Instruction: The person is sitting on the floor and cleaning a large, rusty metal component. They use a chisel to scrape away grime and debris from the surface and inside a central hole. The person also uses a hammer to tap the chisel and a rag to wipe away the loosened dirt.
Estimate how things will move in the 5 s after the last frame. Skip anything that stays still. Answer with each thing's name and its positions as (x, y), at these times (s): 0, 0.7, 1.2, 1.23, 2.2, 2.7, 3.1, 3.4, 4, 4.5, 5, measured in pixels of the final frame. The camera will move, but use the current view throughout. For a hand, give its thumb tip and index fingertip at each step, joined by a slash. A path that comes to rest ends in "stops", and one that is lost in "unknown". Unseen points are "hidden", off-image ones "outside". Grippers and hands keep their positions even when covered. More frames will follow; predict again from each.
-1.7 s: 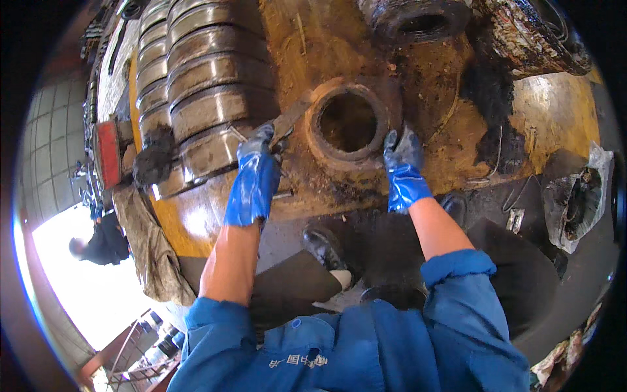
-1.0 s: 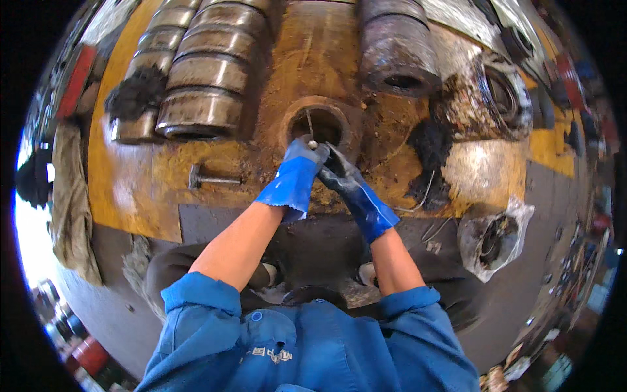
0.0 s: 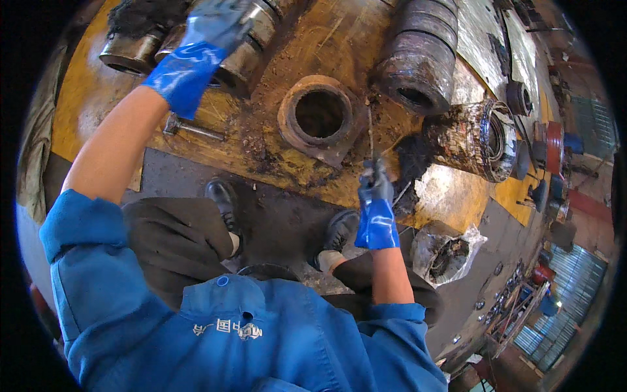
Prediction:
flat steel scraper chisel with bolt cross-handle: (371, 142) (372, 138) (347, 95) (346, 93) (347, 32) (338, 66) (318, 59) (330, 64) (319, 40) (318, 56) (316, 36)
left hand: (236, 26)/(242, 4) (211, 19)/(200, 7) (212, 22)/(203, 10) (214, 21)/(205, 10) (209, 25)/(202, 16) (217, 21)/(209, 13) (204, 25)/(200, 15) (204, 27)/(200, 17) (201, 28)/(198, 17) (211, 24)/(208, 13) (204, 28)/(201, 15)
right hand: (365, 168)/(367, 155) (388, 166)/(372, 141) (362, 113)/(350, 99) (358, 106)/(347, 94) (346, 36)/(351, 35) (348, 55)/(359, 51) (325, 56)/(330, 50) (321, 54)/(325, 50) (321, 46)/(327, 43) (322, 50)/(334, 53) (312, 47)/(321, 51)

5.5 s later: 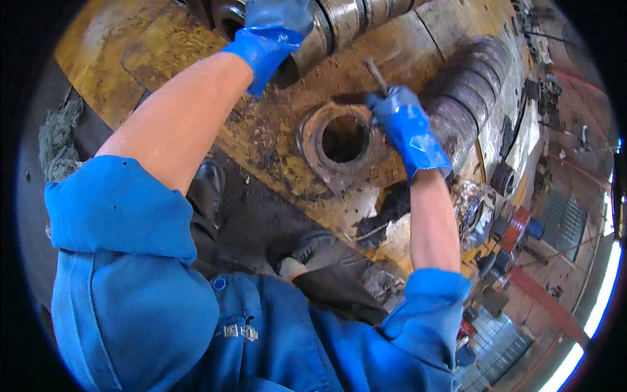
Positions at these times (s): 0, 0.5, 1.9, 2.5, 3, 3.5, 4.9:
flat steel scraper chisel with bolt cross-handle: (367, 99) (389, 90) (366, 103) (382, 100) (378, 89) (365, 100) (383, 100)
right hand: (375, 94)/(382, 99) (393, 93)/(393, 100) (373, 100)/(380, 103) (385, 100)/(390, 99) (380, 91)/(383, 86) (376, 95)/(377, 89) (391, 102)/(393, 94)

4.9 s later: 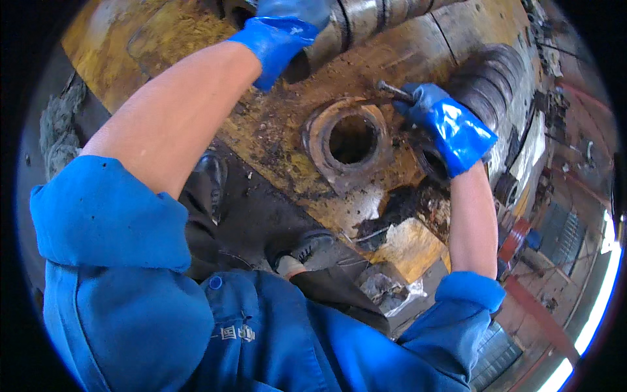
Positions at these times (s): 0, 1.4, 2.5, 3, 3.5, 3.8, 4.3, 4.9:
flat steel scraper chisel with bolt cross-handle: (394, 99) (425, 110) (386, 135) (381, 136) (376, 140) (357, 148) (323, 134) (331, 123)
right hand: (402, 102)/(404, 94) (423, 126)/(423, 130) (387, 155)/(387, 142) (388, 151)/(389, 139) (378, 148)/(380, 138) (358, 172)/(359, 151) (325, 167)/(330, 142) (326, 168)/(329, 164)

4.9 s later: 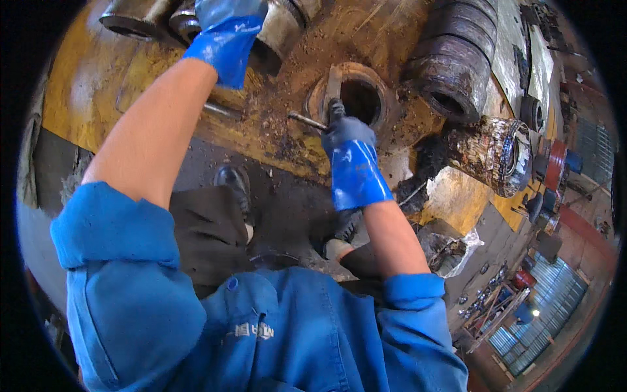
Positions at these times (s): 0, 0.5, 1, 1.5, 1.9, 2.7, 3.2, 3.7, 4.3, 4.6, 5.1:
flat steel scraper chisel with bolt cross-handle: (331, 99) (329, 129) (342, 106) (345, 163) (333, 149) (347, 117) (357, 174) (364, 158) (389, 135) (391, 124) (382, 111)
left hand: outside outside outside (334, 90)/(316, 65) (337, 133)/(345, 144) (356, 106)/(358, 114) (364, 168)/(372, 179) (370, 158)/(373, 168) (394, 132)/(400, 142) (392, 117)/(403, 126) (386, 98)/(399, 108)
right hand: (340, 143)/(343, 138) (333, 164)/(337, 162) (335, 141)/(339, 140) (356, 198)/(351, 175) (340, 190)/(336, 168) (346, 139)/(348, 132) (361, 213)/(362, 190) (353, 203)/(357, 182) (391, 175)/(389, 169) (403, 165)/(397, 147) (399, 144)/(393, 129)

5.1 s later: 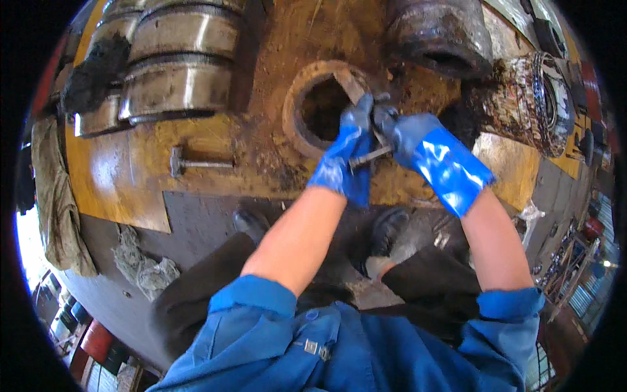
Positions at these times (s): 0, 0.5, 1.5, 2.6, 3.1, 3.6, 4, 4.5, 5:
flat steel scraper chisel with bolt cross-handle: (363, 104) (375, 177) (315, 129) (404, 122) (398, 94) (344, 83) (417, 88) (421, 129) (388, 90)
left hand: (363, 86)/(385, 91) (381, 167)/(396, 162) (322, 111)/(336, 117) (400, 103)/(412, 102) (382, 77)/(401, 74) (322, 66)/(334, 58) (382, 89)/(397, 99) (178, 28)/(163, 6) (173, 44)/(154, 30)
right hand: (395, 137)/(384, 120) (416, 202)/(398, 194) (332, 167)/(325, 146) (423, 139)/(421, 150) (420, 110)/(412, 107) (362, 82)/(362, 89) (437, 100)/(437, 113) (431, 138)/(430, 144) (407, 98)/(403, 103)

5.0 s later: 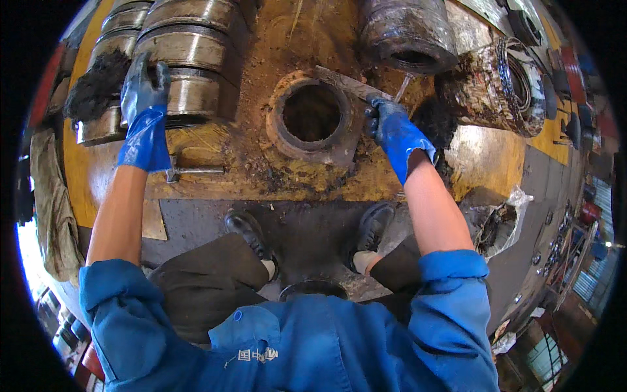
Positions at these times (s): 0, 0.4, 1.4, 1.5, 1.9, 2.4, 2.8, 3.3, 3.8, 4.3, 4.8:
flat steel scraper chisel with bolt cross-handle: (357, 88) (382, 87) (364, 46) (368, 27) (377, 46) (352, 52) (360, 38) (337, 57) (289, 32) (290, 52) (301, 55)
left hand: (162, 62)/(145, 49) (155, 64)/(142, 53) (154, 65)/(141, 56) (156, 63)/(141, 54) (162, 59)/(148, 49) (146, 69)/(133, 59) (145, 68)/(133, 57) (161, 59)/(148, 48) (152, 72)/(141, 59) (152, 74)/(142, 63) (155, 69)/(146, 59)
right hand: (374, 93)/(372, 99) (403, 94)/(402, 98) (364, 44)/(372, 50) (373, 33)/(380, 42) (368, 57)/(374, 61) (356, 46)/(371, 58) (363, 38)/(374, 46) (339, 51)/(358, 53) (294, 28)/(300, 29) (286, 58)/(289, 53) (308, 56)/(310, 51)

